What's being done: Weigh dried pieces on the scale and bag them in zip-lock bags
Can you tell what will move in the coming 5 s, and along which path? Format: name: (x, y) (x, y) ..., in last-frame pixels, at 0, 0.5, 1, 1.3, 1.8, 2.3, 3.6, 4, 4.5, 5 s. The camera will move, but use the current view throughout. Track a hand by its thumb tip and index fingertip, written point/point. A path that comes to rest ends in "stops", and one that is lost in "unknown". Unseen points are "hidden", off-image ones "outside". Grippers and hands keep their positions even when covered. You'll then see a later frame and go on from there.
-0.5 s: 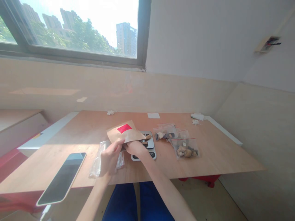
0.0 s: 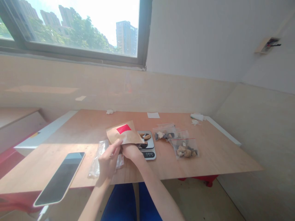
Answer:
brown paper pouch with red label: (124, 133) (123, 132) (125, 132) (125, 133) (117, 131) (116, 130) (122, 133) (124, 134) (121, 135) (121, 135)
handful of tan and dark dried slices: hidden hidden (127, 144) (130, 145) (150, 140) (142, 139) (144, 142) stops
left hand: (119, 147)/(122, 142) (117, 141)/(119, 137) (119, 142)/(122, 138) (119, 143)/(122, 139) (106, 135)/(105, 131) (103, 134)/(103, 131) (111, 139)/(112, 136) (114, 141)/(116, 138) (112, 151)/(115, 145) (112, 149)/(114, 144)
right hand: (117, 143)/(115, 139) (119, 146)/(118, 146) (126, 148)/(120, 147) (131, 145)/(124, 145) (146, 137)/(142, 136) (140, 142)/(137, 137) (144, 145)/(146, 136) (142, 147)/(136, 146) unknown

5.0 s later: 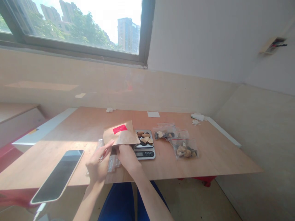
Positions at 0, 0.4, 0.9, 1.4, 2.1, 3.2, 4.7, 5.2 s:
brown paper pouch with red label: (121, 134) (122, 130) (118, 116) (118, 116) (118, 116) (119, 117) (121, 136) (120, 135)
small dried slice: hidden (131, 148) (155, 147) (153, 149) (135, 142) hidden hidden hidden
black dried slice: hidden (135, 140) (135, 140) (136, 141) (129, 149) (163, 151) stops
left hand: (111, 148)/(113, 143) (110, 129)/(111, 126) (112, 117)/(105, 113) (138, 143)/(138, 141) (127, 156)/(128, 154) (111, 102)/(108, 102) (111, 151)/(111, 149) (110, 150)/(110, 148)
right hand: (116, 147)/(110, 146) (135, 153)/(131, 152) (156, 151)/(154, 150) (153, 152)/(152, 151) (135, 145)/(132, 144) (164, 151)/(161, 147) (119, 144)/(118, 136) (121, 150)/(116, 141)

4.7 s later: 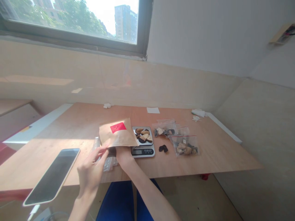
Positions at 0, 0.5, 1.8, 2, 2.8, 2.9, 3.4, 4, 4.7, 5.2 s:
brown paper pouch with red label: (118, 134) (118, 133) (112, 112) stops
clear zip-lock bag: hidden hidden (106, 152) (109, 151) (121, 148) (122, 150) (123, 141) (126, 142) (126, 144) (121, 144)
handful of tan and dark dried slices: (144, 138) (144, 138) (144, 138) (144, 138) (144, 138) (144, 138) (143, 138) (146, 141) (127, 145) (121, 144)
right hand: (117, 141)/(116, 133) (119, 148)/(114, 139) (155, 155)/(149, 153) (158, 160)/(152, 160) (138, 149)/(136, 156) (139, 149)/(137, 156) (144, 142)/(140, 137) (148, 141)/(144, 138) (137, 125)/(133, 124) (133, 141)/(133, 138)

